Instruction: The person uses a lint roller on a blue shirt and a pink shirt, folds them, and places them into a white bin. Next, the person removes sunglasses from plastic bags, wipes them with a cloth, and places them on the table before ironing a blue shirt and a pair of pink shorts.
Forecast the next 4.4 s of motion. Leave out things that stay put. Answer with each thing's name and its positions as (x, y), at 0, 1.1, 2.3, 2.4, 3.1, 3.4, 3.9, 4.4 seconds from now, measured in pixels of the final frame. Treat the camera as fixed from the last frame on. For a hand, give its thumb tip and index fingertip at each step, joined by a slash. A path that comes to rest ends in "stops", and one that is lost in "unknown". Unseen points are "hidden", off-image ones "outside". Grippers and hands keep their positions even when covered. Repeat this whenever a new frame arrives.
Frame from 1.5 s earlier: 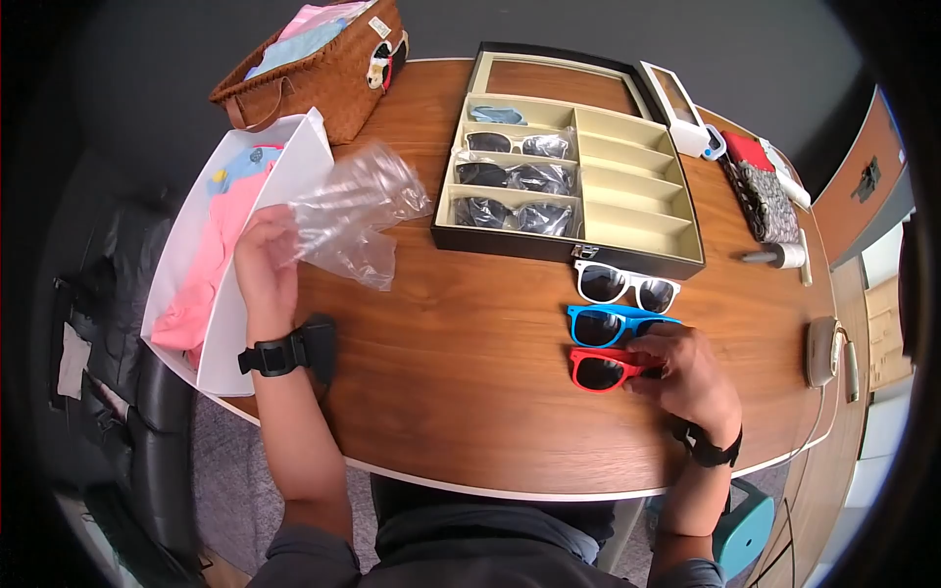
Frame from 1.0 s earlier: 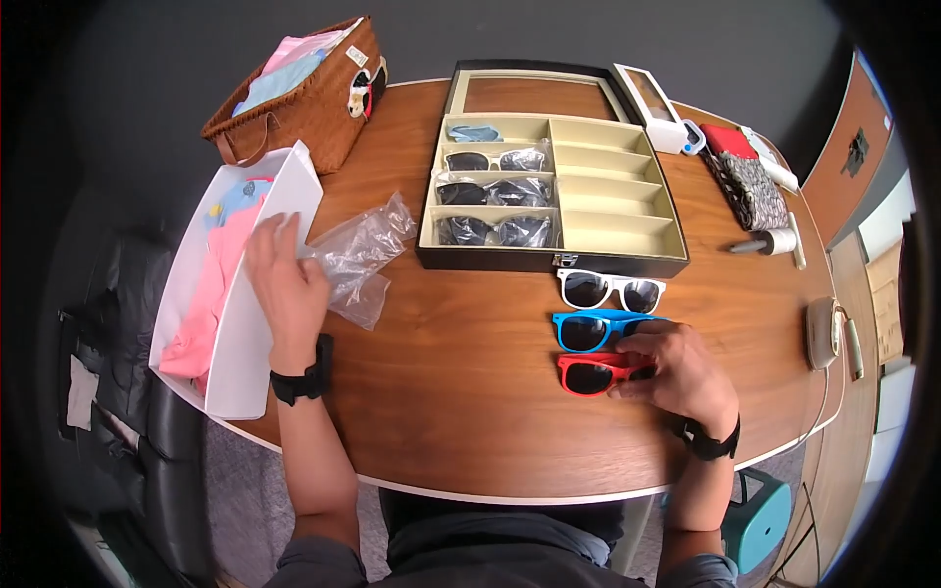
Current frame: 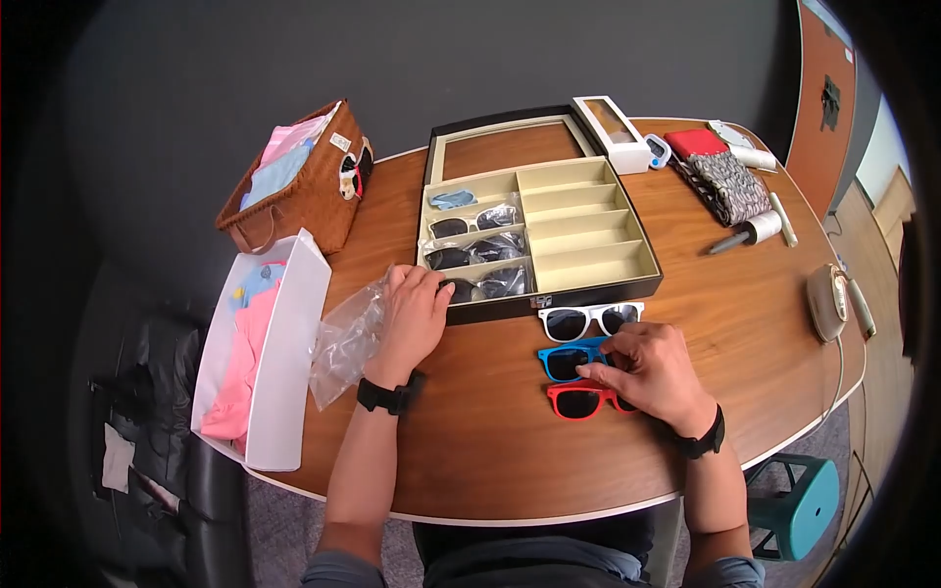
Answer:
black sunglasses with metal accents: (479, 287) (496, 348) (572, 336) (565, 339) (569, 330) (554, 344) (473, 353) (480, 357)
clear plastic bag: (494, 284) (522, 342) (564, 335) (540, 339) (342, 306) (352, 311) stops
left hand: (448, 287)/(444, 276) (467, 347)/(464, 342) (456, 363)/(463, 338) (463, 364)/(467, 359) (295, 326)/(294, 334) (358, 319)/(343, 316) (434, 355)/(440, 346) (437, 336)/(440, 325)
right hand: (587, 372)/(609, 358) (603, 346)/(597, 334) (630, 321)/(644, 322) (621, 329)/(637, 329) (621, 320)/(630, 322) (600, 336)/(611, 335) (587, 353)/(587, 346) (597, 339)/(593, 343)

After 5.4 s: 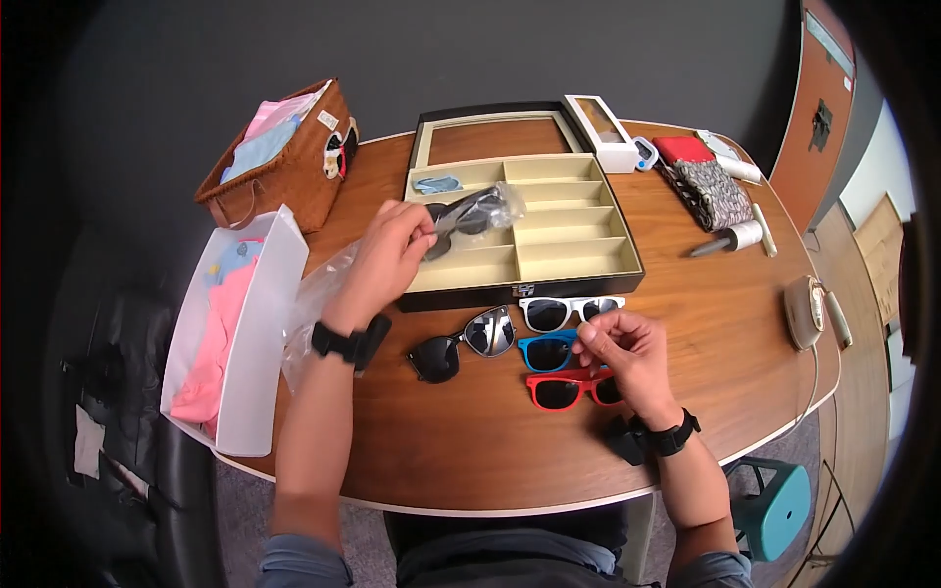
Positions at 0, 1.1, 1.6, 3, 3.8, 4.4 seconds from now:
all-black sunglasses: (456, 223) (473, 362) (478, 355) (508, 354) (481, 407) (481, 400)
clear plastic bag: (473, 215) (499, 362) (504, 347) (513, 357) (308, 268) (335, 312)
left hand: (433, 242)/(423, 237) (441, 350)/(429, 345) (455, 367)/(442, 352) (439, 360)/(441, 334) (290, 313)/(281, 308) (261, 332)/(266, 327)
right hand: (583, 328)/(581, 335) (573, 342)/(582, 333) (574, 342)/(583, 324) (577, 343)/(582, 317) (538, 387)/(535, 371) (541, 384)/(536, 366)

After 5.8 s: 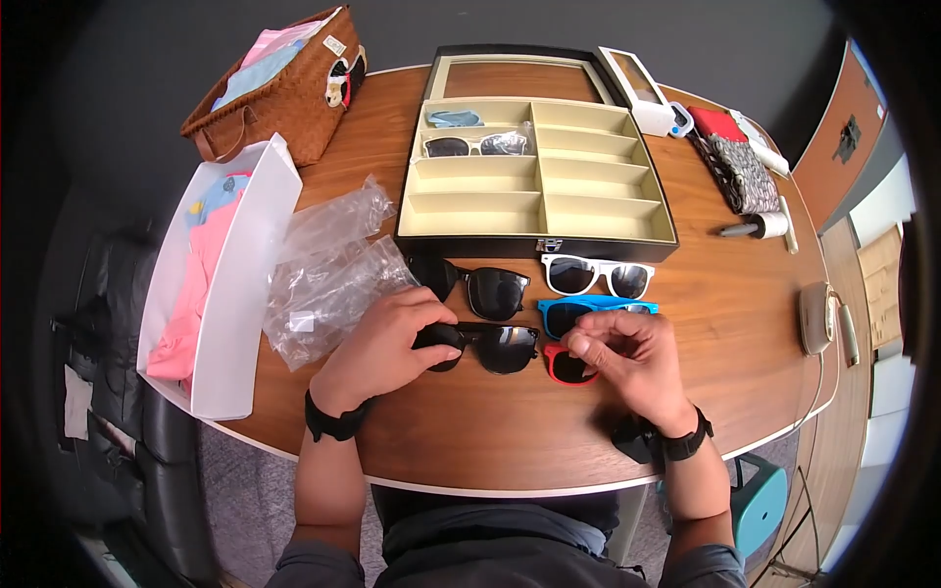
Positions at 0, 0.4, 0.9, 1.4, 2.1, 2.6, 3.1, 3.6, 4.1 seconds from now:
cream-framed sunglasses: (475, 146) (475, 146) (478, 145) (475, 141) (520, 314) (510, 340) (543, 318) (603, 285) (514, 397)
clear plastic bag: (491, 144) (491, 144) (496, 143) (490, 139) (535, 311) (527, 338) (546, 318) (435, 268) (319, 279)
left hand: (453, 355)/(451, 323) (455, 341)/(450, 311) (458, 151)/(454, 136) (453, 142)/(450, 136) (491, 324)/(481, 319) (480, 326)/(473, 321) (466, 301)/(472, 287) (338, 250)/(335, 269) (246, 267)/(242, 257)
right hand: (574, 341)/(572, 334) (584, 333)/(581, 326) (592, 325)/(586, 328) (593, 323)/(587, 331) (627, 316)/(627, 305) (601, 335)/(603, 317) (618, 322)/(624, 296) (676, 287)/(679, 279) (571, 361)/(575, 359)

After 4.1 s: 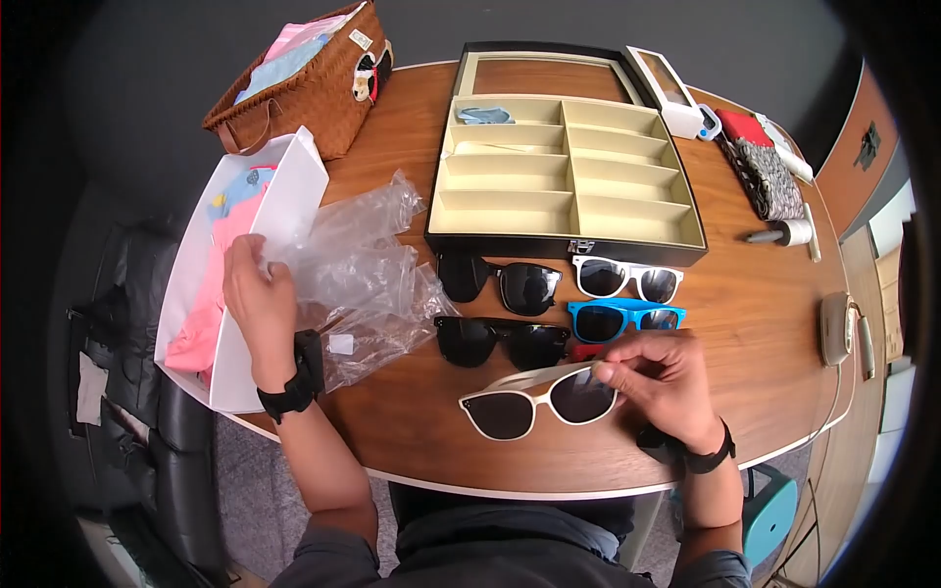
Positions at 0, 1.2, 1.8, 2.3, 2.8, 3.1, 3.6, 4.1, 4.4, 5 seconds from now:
cream-framed sunglasses: (541, 400) (485, 406) (485, 406) (485, 406) (485, 406) (485, 406) (485, 406) (485, 406) (485, 406) (512, 411)
light blue cleaning cloth: (484, 116) (484, 116) (484, 116) (484, 116) (484, 116) (484, 116) (543, 192) (617, 314) (620, 324) (605, 336)
clear plastic bag: (346, 275) (387, 250) (370, 264) stops
left hand: (270, 261)/(267, 251) (342, 308)/(369, 226) (348, 246)/(342, 262) (366, 250)/(341, 290) (383, 240)/(347, 282) (466, 141)/(438, 153) (526, 115)/(499, 129) (641, 384)/(658, 341) (562, 376)/(583, 341) (496, 405)/(500, 399)
right hand: (601, 365)/(605, 364) (585, 422)/(581, 401) (641, 336)/(656, 373) (685, 298)/(696, 356) (685, 292)/(697, 348) (678, 301)/(696, 359) (686, 293)/(701, 353) (629, 360)/(642, 313) (642, 337)/(648, 322) (638, 343)/(641, 330)

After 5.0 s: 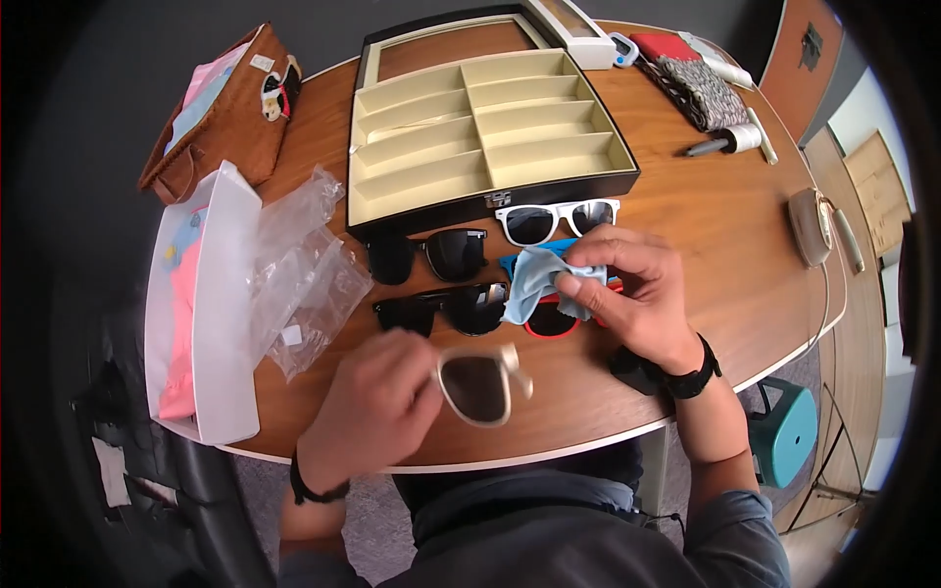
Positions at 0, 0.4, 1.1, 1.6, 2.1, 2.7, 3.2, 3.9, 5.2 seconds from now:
cream-framed sunglasses: (453, 379) (487, 332) (395, 313) (487, 354) (487, 300) (496, 266) (514, 290) (506, 276) (525, 306)
light blue cleaning cloth: (544, 284) (566, 301) (561, 380) (602, 365) (657, 340) (594, 323) (505, 272) (506, 264) (464, 361)
left hand: (431, 376)/(433, 369) (472, 338)/(488, 337) (376, 315)/(410, 316) (460, 376)/(481, 356) (432, 424)/(462, 287) (434, 296)/(470, 324) (488, 354)/(518, 353) (478, 342)/(513, 340) (498, 393)/(508, 372)
right hand: (563, 281)/(563, 268) (552, 302)/(555, 263) (550, 374)/(530, 351) (558, 345)/(567, 346) (621, 283)/(629, 303) (625, 276)/(592, 272) (551, 319)/(531, 276) (546, 322)/(522, 291) (515, 383)/(498, 350)

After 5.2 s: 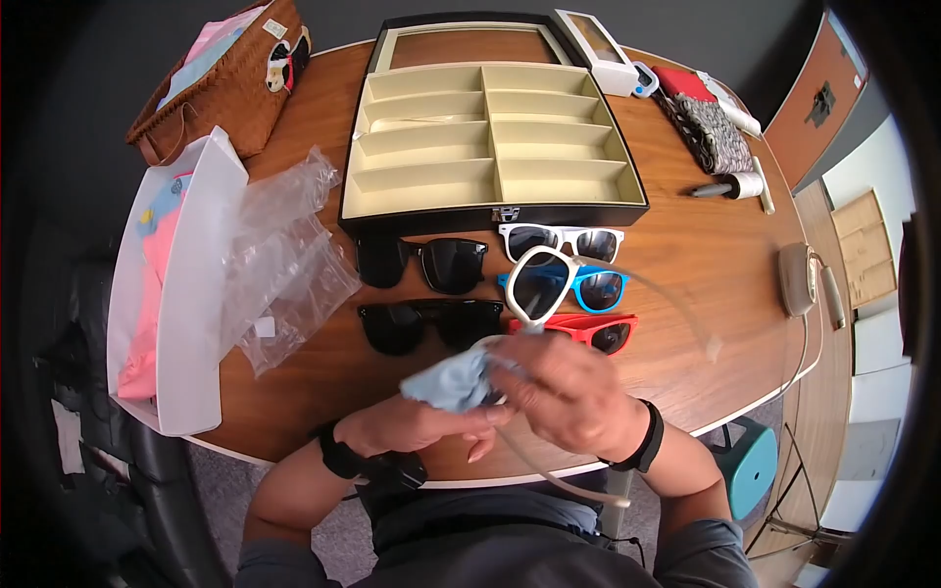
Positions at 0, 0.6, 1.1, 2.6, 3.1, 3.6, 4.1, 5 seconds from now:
cream-framed sunglasses: (525, 331) (525, 338) (498, 312) (507, 380) (450, 387) (498, 294) (538, 331) (545, 338)
light blue cleaning cloth: (453, 379) (524, 308) (499, 324) (578, 291) (638, 316) (616, 262) (598, 324) (559, 346)
left hand: (491, 419)/(502, 398) (500, 425)/(536, 381) (480, 388)/(504, 346) (407, 333)/(417, 361) (296, 384)/(344, 366) (433, 375)/(415, 356) (471, 396)/(456, 384) (478, 417)/(478, 396)
right hand: (510, 410)/(499, 377) (572, 337)/(567, 310) (551, 352)/(537, 329) (607, 316)/(602, 301) (644, 334)/(643, 320) (632, 307)/(642, 284) (605, 320)/(601, 286) (558, 374)/(549, 351)

